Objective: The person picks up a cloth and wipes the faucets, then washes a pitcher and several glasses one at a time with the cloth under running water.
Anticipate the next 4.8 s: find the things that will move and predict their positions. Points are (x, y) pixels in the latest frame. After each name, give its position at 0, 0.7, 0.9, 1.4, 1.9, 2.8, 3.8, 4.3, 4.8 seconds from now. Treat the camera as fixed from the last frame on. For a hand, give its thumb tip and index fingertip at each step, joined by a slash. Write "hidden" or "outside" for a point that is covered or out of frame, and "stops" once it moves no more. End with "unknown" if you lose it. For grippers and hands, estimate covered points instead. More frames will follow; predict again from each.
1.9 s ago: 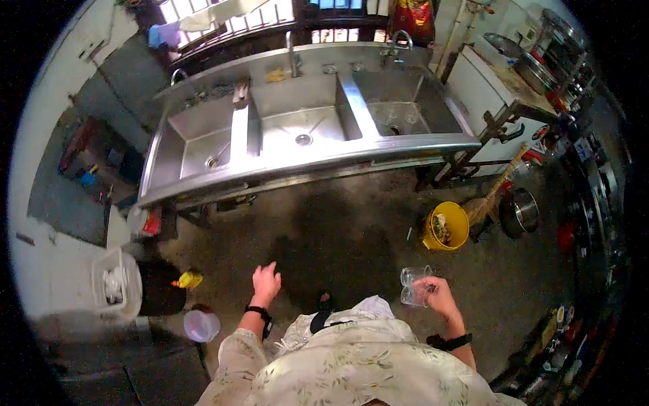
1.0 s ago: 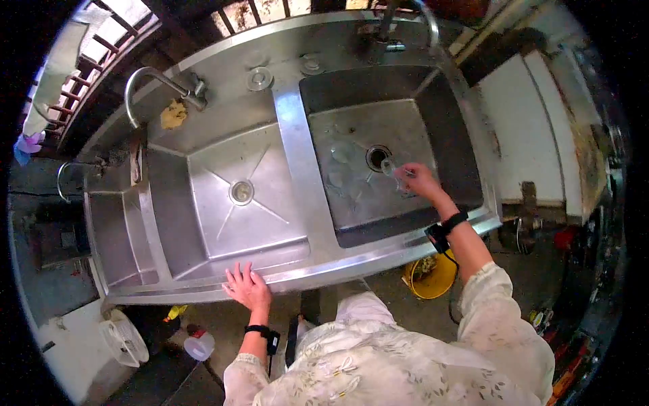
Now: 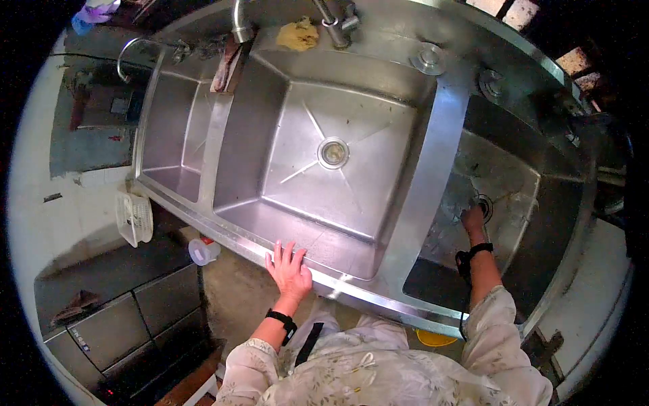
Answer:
round metal drain strainer: (333, 153) (333, 153) (333, 153) (335, 152) (335, 152) (327, 150) (302, 127) (338, 128) (362, 161)
left hand: (303, 265)/(304, 250) (225, 159)/(195, 137) (225, 137)/(203, 114) (227, 127)/(208, 104) stops
right hand: (466, 209)/(470, 198) (346, 208)/(346, 184) (307, 207)/(304, 189) (328, 168)/(331, 159) (324, 165)/(330, 162) (323, 168)/(317, 153) (297, 135)/(295, 123) (329, 138)/(331, 123) (350, 159)/(353, 147)

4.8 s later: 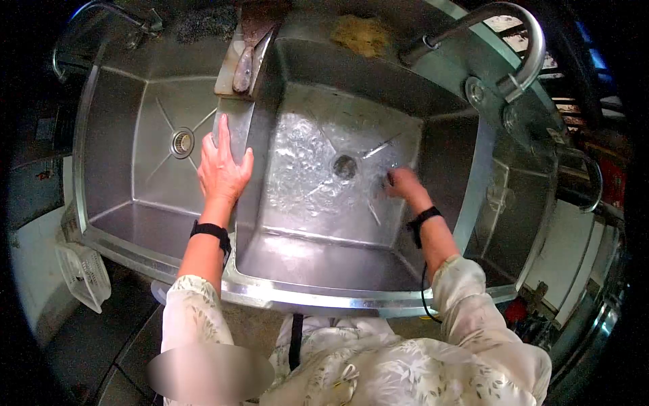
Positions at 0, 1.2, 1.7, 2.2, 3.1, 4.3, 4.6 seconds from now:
round metal drain strainer: (391, 180) (382, 191) (380, 197) (364, 231) (357, 227) (369, 237) (370, 167)
right hand: (382, 180)/(380, 165) (390, 179)/(370, 180) (380, 193)/(378, 184) (363, 226)/(366, 227) (352, 216)/(347, 212) (367, 228)/(376, 232) (373, 163)/(375, 168)

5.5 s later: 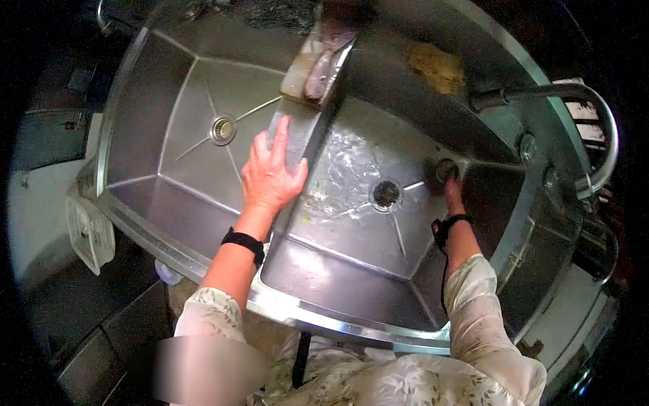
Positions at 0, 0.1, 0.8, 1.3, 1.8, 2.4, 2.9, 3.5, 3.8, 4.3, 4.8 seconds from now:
round metal drain strainer: (446, 171) (430, 154) (352, 234) (359, 206) (389, 261) (325, 238) (451, 179) (380, 233) (361, 257) (430, 198) (402, 210)
right hand: (449, 166)/(453, 165) (428, 150)/(433, 150) (354, 230)/(350, 219) (363, 203)/(362, 204) (386, 246)/(395, 245) (324, 229)/(329, 233) (456, 173)/(457, 178) (382, 226)/(379, 224) (360, 246)/(364, 253) (436, 195)/(441, 194) (402, 205)/(398, 213)

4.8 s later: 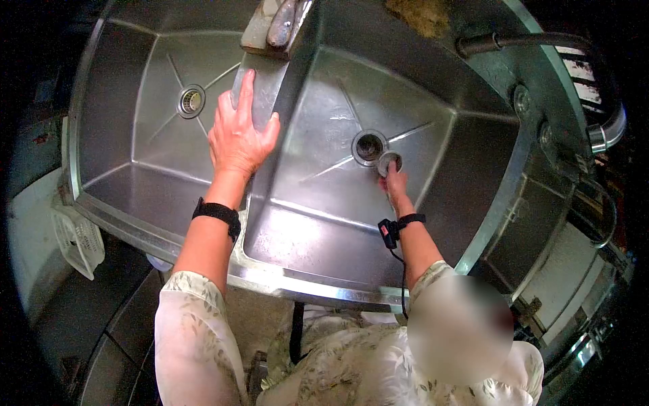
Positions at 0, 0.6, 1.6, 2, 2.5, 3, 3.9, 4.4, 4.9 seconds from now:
round metal drain strainer: (389, 163) (391, 155) (369, 148) stops
left hand: (273, 115)/(253, 69) (272, 114)/(251, 68) (277, 115)/(255, 66) (277, 112)/(255, 66) (274, 164)/(252, 115) (293, 235)/(254, 201) (197, 332)/(178, 325) (212, 332)/(195, 329) (258, 356)/(242, 357)
right hand: (389, 159)/(385, 167) (390, 149)/(400, 145) (389, 180)/(392, 169) (417, 229)/(419, 213) (417, 295)/(423, 282) (432, 315)/(440, 303) unknown

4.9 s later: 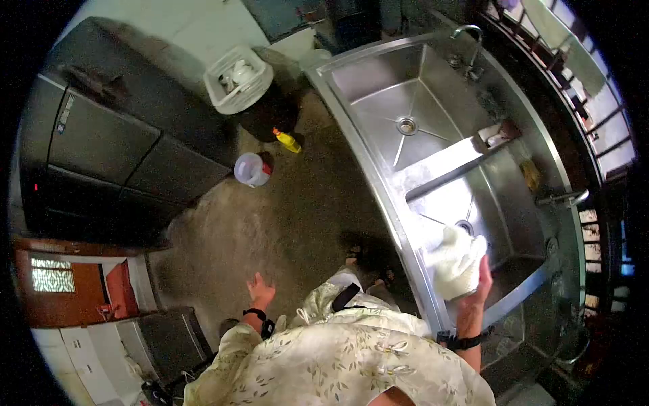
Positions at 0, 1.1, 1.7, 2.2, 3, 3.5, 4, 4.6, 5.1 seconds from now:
white dishcloth: (454, 261) (312, 170) (303, 145) (282, 140) (290, 138) (284, 138) (289, 142) (285, 140) (283, 143)
yellow dish soap bottle with orange pump: (288, 141) (288, 141) (288, 141) (284, 140) (278, 139) (274, 131) stops
left hand: (273, 280)/(256, 268) (252, 177)/(246, 167) (278, 134)/(278, 136) (282, 128)/(282, 129) (267, 135)/(270, 131) (280, 142)/(282, 138) (274, 139)/(274, 135) (278, 131)/(278, 131) (278, 133)/(277, 132)
right hand: (485, 254)/(471, 241) (305, 144)/(306, 144) (304, 132)/(306, 137) (287, 136)/(287, 138) (293, 130)/(289, 130) (286, 134)/(288, 134) (285, 142)/(291, 139) (286, 136)/(287, 134) (286, 139)/(285, 138)

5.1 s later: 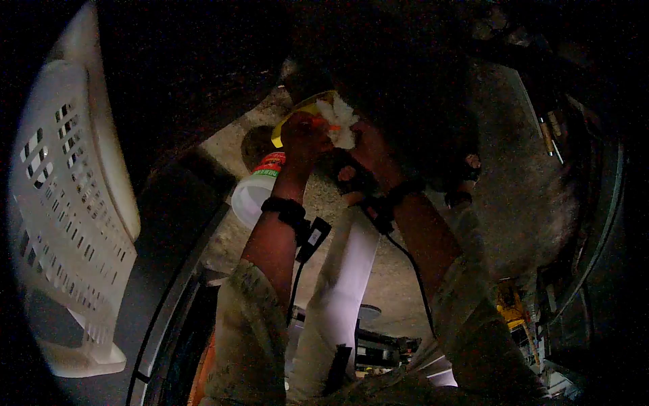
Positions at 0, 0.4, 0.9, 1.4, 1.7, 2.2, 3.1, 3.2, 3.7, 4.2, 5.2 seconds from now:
white dishcloth: (339, 120) (340, 116) (333, 120) (342, 122) (336, 124) (361, 132) outside outside (521, 389) (540, 385) (602, 323)
left hand: (326, 119)/(318, 114) (321, 121)/(313, 120) (316, 122)/(309, 125) (315, 121)/(308, 126) (317, 123)/(311, 127) (289, 149)/(285, 136) (291, 328)/(288, 312) (312, 340)/(307, 326) (526, 377)/(534, 368) (585, 353)/(590, 347) (577, 342)/(581, 337)
right hand: (351, 117)/(341, 108) (353, 111)/(341, 103) (346, 114)/(333, 108) (353, 114)/(338, 108) (349, 115)/(333, 108) (378, 130)/(351, 121) outside outside/(517, 403) (527, 389)/(531, 383) (545, 385)/(546, 381) (605, 325)/(605, 321)

